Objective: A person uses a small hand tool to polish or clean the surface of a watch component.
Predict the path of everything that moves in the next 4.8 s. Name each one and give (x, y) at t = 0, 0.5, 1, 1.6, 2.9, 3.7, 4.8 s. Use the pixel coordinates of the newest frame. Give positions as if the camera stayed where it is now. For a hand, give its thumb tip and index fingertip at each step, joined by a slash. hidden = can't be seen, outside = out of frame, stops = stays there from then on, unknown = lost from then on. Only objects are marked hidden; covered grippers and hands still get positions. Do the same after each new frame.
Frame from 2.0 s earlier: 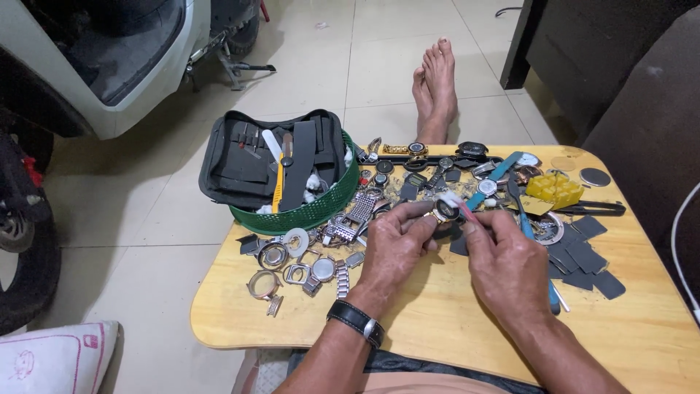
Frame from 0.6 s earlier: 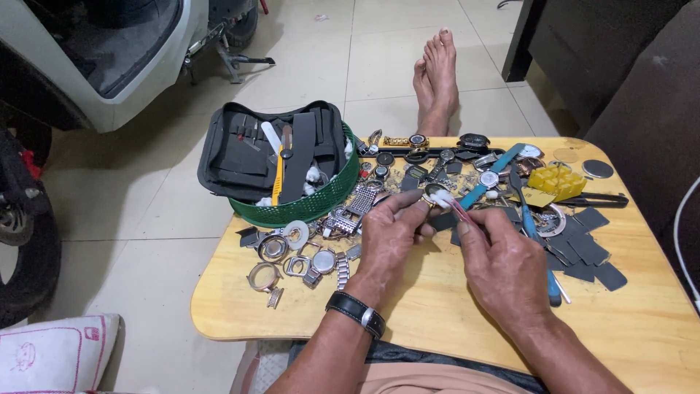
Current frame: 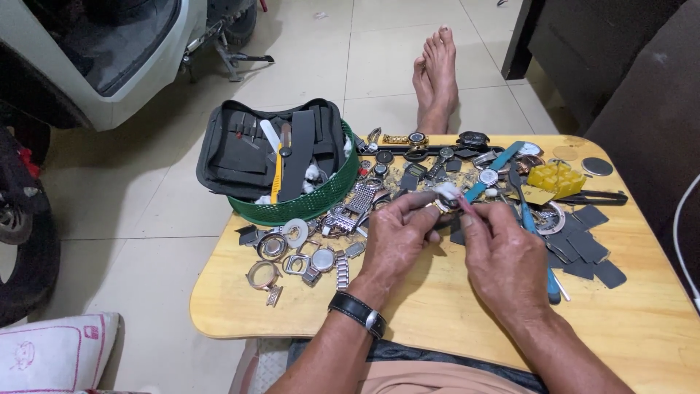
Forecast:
round metal watch case: (446, 202) (436, 191) (415, 211) (434, 208) (447, 210) (438, 199) (440, 202)
left hand: (437, 212)/(437, 198) (425, 205)/(425, 190) (412, 202)/(421, 200) (436, 208)/(443, 202) (439, 221)/(442, 208) (427, 209)/(429, 199) (433, 207)/(439, 194)

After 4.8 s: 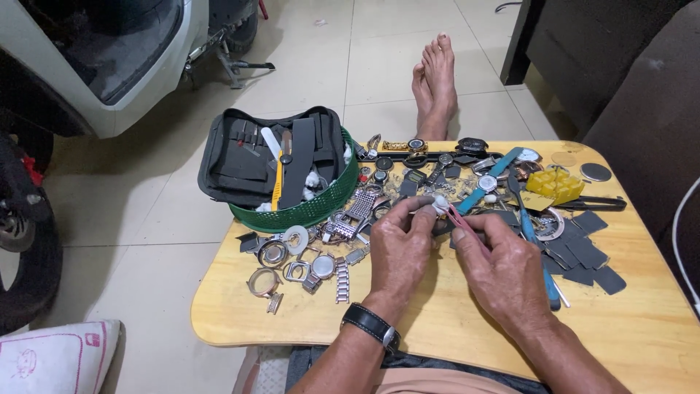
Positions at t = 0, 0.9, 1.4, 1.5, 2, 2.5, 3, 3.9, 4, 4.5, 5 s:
pink tweezers with cotton wad: (457, 219) (462, 215) (458, 220) (456, 216) (453, 216) (454, 220) (453, 219) (458, 209) stops
left hand: (432, 214)/(438, 201) (429, 219)/(431, 198) (431, 202)/(425, 196) (426, 200)/(420, 192) (423, 200)/(418, 192) (427, 201)/(422, 195) (430, 202)/(424, 195) (430, 221)/(431, 199) stops
right hand: (459, 237)/(461, 228) (468, 233)/(466, 225) (461, 240)/(463, 223) (461, 239)/(465, 221) (460, 239)/(460, 223) (456, 241)/(458, 224) (458, 238)/(456, 223) (464, 223)/(460, 215) stops

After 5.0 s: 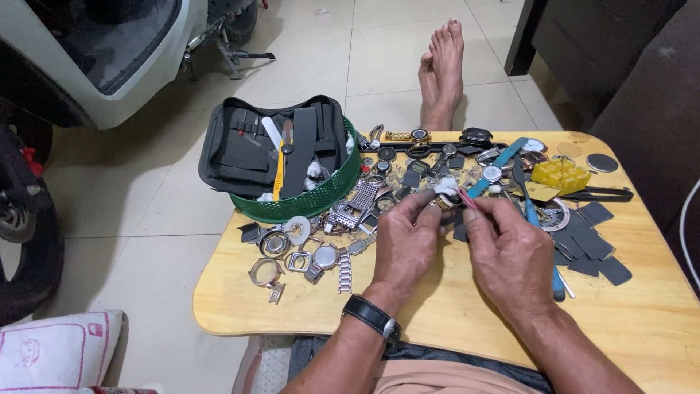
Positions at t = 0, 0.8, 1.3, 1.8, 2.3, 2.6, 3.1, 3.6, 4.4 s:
pink tweezers with cotton wad: (464, 198) (480, 195) (466, 203) (459, 207) (457, 209) (464, 203) (460, 210) (460, 205) (468, 196)
left hand: (432, 210)/(433, 194) (428, 208)/(435, 191) (430, 202)/(437, 192) (431, 194)/(432, 190) (433, 196)/(433, 189) (433, 208)/(435, 191) (438, 192)/(432, 192) (433, 194)/(435, 192) (431, 206)/(434, 191)
right hand: (471, 212)/(467, 203) (485, 210)/(482, 201) (472, 220)/(472, 209) (462, 222)/(459, 210) (462, 223)/(458, 213) (474, 219)/(467, 209) (463, 226)/(466, 212) (470, 225)/(465, 208) (476, 213)/(472, 205)

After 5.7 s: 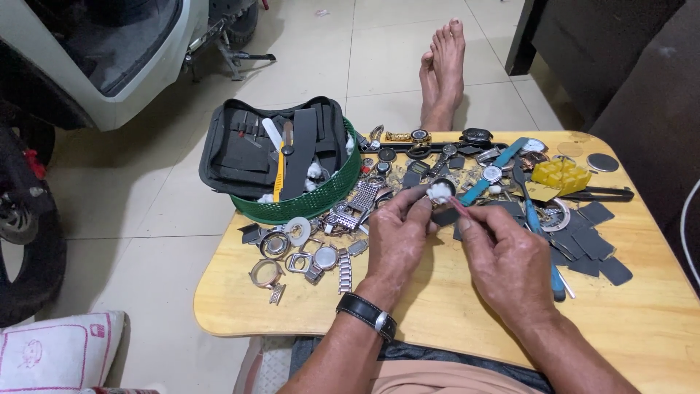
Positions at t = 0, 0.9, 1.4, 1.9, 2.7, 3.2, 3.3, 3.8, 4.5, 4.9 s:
pink tweezers with cotton wad: (456, 205) (465, 199) (465, 202) (461, 206) (453, 212) (455, 211) (456, 208) (469, 195) stops
right hand: (466, 222)/(461, 215) (473, 220)/(471, 210) (475, 224)/(473, 217) (472, 222)/(466, 215) (459, 232)/(458, 216) (461, 230)/(456, 217) (463, 227)/(459, 215) (479, 211)/(475, 201) (483, 214)/(477, 205) (476, 215)/(472, 204)

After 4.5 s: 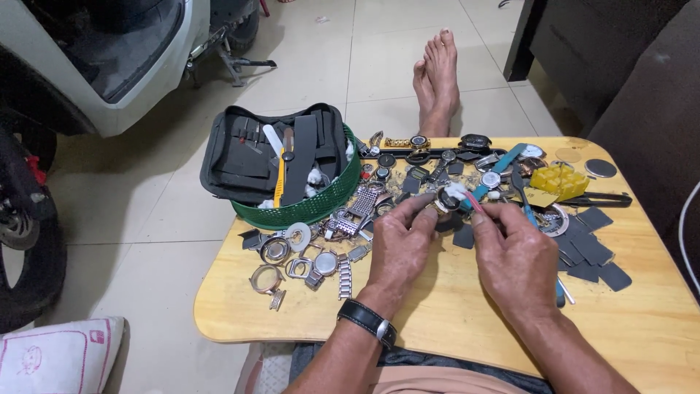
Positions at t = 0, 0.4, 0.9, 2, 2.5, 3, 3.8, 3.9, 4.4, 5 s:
pink tweezers with cotton wad: (471, 200) (467, 203) (462, 210) (461, 208) (459, 209) (457, 212) (471, 201) (472, 203) (466, 205) (463, 208)
right hand: (481, 219)/(476, 210) (474, 220)/(470, 209) (469, 226)/(464, 219) (470, 226)/(464, 216) (466, 232)/(463, 220) (462, 234)/(461, 219) (479, 217)/(473, 209) (477, 220)/(473, 210) (474, 222)/(468, 214) (473, 223)/(466, 219)

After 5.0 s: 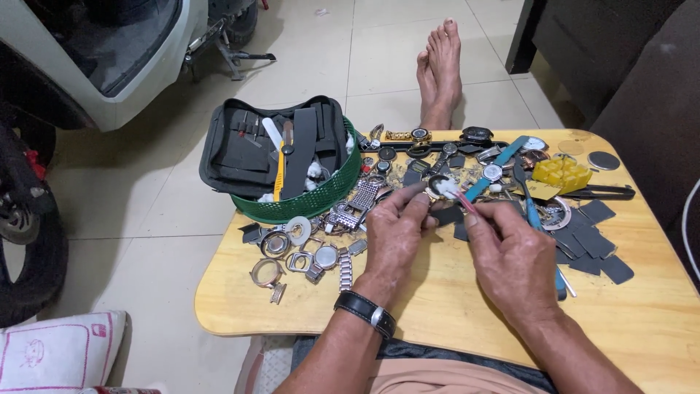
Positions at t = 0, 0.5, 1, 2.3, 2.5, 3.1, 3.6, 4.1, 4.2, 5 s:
left hand: (420, 199)/(426, 187) (425, 199)/(428, 187) (434, 190)/(434, 187) stops
right hand: (474, 217)/(467, 212) (479, 215)/(474, 207) (467, 225)/(463, 215) (463, 230)/(461, 212) (464, 228)/(460, 220) (472, 222)/(472, 209) (466, 229)/(464, 214) (464, 231)/(462, 217) (464, 231)/(467, 216) (477, 222)/(475, 212)

